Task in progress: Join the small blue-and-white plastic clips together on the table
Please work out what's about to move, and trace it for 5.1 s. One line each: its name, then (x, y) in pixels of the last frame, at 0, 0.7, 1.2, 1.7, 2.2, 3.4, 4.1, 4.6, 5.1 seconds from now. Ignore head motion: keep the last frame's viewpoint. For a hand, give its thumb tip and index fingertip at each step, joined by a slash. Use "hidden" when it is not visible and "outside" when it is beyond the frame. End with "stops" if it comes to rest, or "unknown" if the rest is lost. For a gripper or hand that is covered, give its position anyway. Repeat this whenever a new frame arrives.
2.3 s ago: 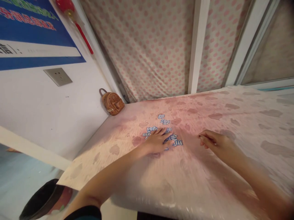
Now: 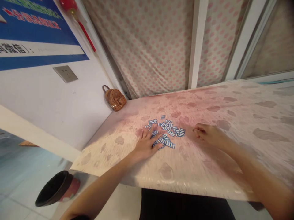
left hand: (163, 145)/(164, 133) (170, 153)/(171, 138) (169, 152)/(169, 136) (158, 129)/(153, 129) (159, 133)/(159, 125) (153, 130)/(151, 129) (153, 131)/(156, 128) (158, 128)/(159, 123) (159, 133)/(161, 126)
right hand: (197, 130)/(198, 135) (196, 129)/(197, 134) (195, 130)/(198, 135) (195, 129)/(199, 135) (194, 129)/(198, 134) (185, 121)/(187, 126) (190, 121)/(191, 126) (189, 121)/(190, 127) (188, 124)/(189, 130)

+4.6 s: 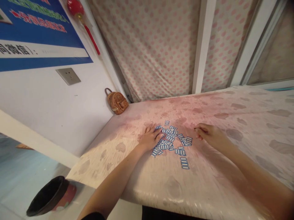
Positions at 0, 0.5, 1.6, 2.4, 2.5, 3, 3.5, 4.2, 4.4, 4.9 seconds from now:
pile of blue-and-white clips: (169, 139) (171, 139) (173, 136) (174, 138) (173, 138) (174, 138) (174, 138) (175, 141) (172, 142) (171, 141)
left hand: (162, 135)/(162, 129) (163, 142)/(166, 133) (176, 145)/(174, 136) (171, 140)/(170, 134) (169, 141)/(168, 136) (171, 141)/(171, 134) (169, 143)/(170, 135) (168, 135)/(169, 128) (171, 130)/(170, 128) (171, 131)/(172, 130)
right hand: (196, 129)/(198, 136) (195, 132)/(197, 138) (193, 136)/(189, 139) (194, 135)/(193, 138) (194, 134)/(194, 138) (194, 133)/(195, 138) (195, 134)/(195, 138) (195, 134)/(196, 140) (195, 133)/(195, 138) (189, 128)/(186, 128)

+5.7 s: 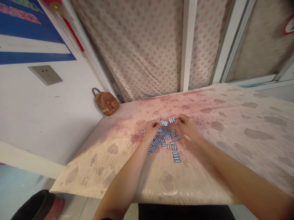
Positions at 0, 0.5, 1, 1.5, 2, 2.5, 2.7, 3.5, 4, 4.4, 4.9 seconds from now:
joined stack of blue-and-white clips: (173, 120) (178, 115) (178, 114) (175, 115) (166, 120) (166, 122) (166, 122) (166, 122) (166, 123) (166, 124) (158, 121)
blue-and-white striped clip: hidden hidden (168, 124) (160, 121) (161, 120) hidden hidden hidden hidden hidden hidden
left hand: (161, 123)/(162, 125) (160, 123)/(161, 120) (169, 127)/(172, 124) (161, 121)/(160, 121) (162, 121)/(161, 121) (164, 122)/(163, 121) (164, 122)/(164, 122) (166, 123)/(165, 124) (164, 122)/(164, 123) (165, 123)/(166, 124) (156, 120)/(156, 121)
right hand: (177, 121)/(176, 122) (181, 117)/(181, 118) (182, 117)/(181, 119) (176, 117)/(178, 121) (169, 123)/(172, 127) (169, 124)/(170, 127) (169, 125)/(170, 128) (170, 123)/(168, 121) (169, 127)/(164, 121) (169, 124)/(169, 125) (176, 129)/(176, 129)

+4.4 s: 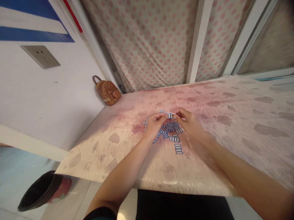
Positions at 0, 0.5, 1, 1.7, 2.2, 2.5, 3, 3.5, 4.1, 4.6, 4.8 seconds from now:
joined stack of blue-and-white clips: (170, 116) (161, 113) (163, 114) (169, 117) (169, 117) (170, 117) (169, 115) (162, 112) (167, 115) (170, 116) (170, 116)
blue-and-white striped clip: hidden (177, 124) (179, 116) (172, 117) hidden hidden hidden hidden hidden hidden hidden
blue-and-white striped clip: hidden hidden hidden hidden hidden hidden hidden (171, 125) (172, 114) (172, 114) hidden
left hand: (169, 115)/(170, 116) (159, 111)/(159, 112) (160, 113)/(161, 114) (169, 116)/(169, 117) (171, 117)/(171, 117) (171, 117)/(170, 117) (167, 115)/(166, 116) (159, 113)/(160, 113) (163, 114)/(164, 115) (167, 115)/(168, 116) (168, 116)/(168, 116)
right hand: (174, 116)/(173, 117) (180, 122)/(180, 122) (179, 115)/(179, 115) (175, 117)/(172, 112) (175, 118)/(170, 111) (174, 117)/(170, 111) (173, 118)/(169, 113) (171, 128)/(168, 122) (175, 115)/(177, 117) stops

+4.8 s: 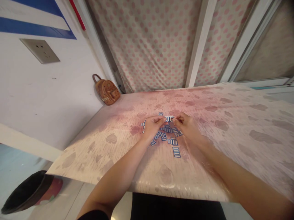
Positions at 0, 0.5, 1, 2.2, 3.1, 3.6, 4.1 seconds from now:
joined stack of blue-and-white clips: (169, 119) (169, 119) (160, 114) (168, 120) (170, 120) (163, 116) (163, 117)
blue-and-white striped clip: hidden hidden hidden hidden (174, 131) (175, 129) (178, 124)
left hand: (167, 118)/(167, 119) (166, 118)/(167, 118) (157, 114)/(158, 114) (167, 120)/(168, 120) (166, 119)/(166, 120) (159, 116)/(160, 117) (160, 117)/(161, 118)
right hand: (173, 119)/(175, 121) (172, 122)/(166, 117) (170, 132)/(169, 130) (173, 120)/(175, 123) (170, 123)/(166, 117) (176, 132)/(172, 129) (180, 120)/(176, 122)

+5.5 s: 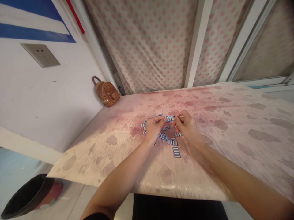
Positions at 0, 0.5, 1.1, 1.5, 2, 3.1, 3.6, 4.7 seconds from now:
blue-and-white striped clip: hidden hidden (178, 124) (173, 117) (173, 118) hidden hidden hidden
blue-and-white striped clip: (178, 134) (178, 134) (178, 134) (178, 134) (178, 134) (178, 134) (178, 134) (176, 117)
left hand: (167, 119)/(169, 119) (169, 119)/(170, 119) (161, 116)/(162, 117) (162, 117)/(164, 118) (166, 119)/(168, 119) (162, 117)/(164, 118) stops
right hand: (173, 117)/(176, 118) (173, 117)/(175, 118) (178, 126)/(178, 124) (174, 118)/(175, 121) (172, 120)/(175, 123) (176, 122)/(175, 119) (180, 135)/(181, 133) (174, 118)/(176, 120)

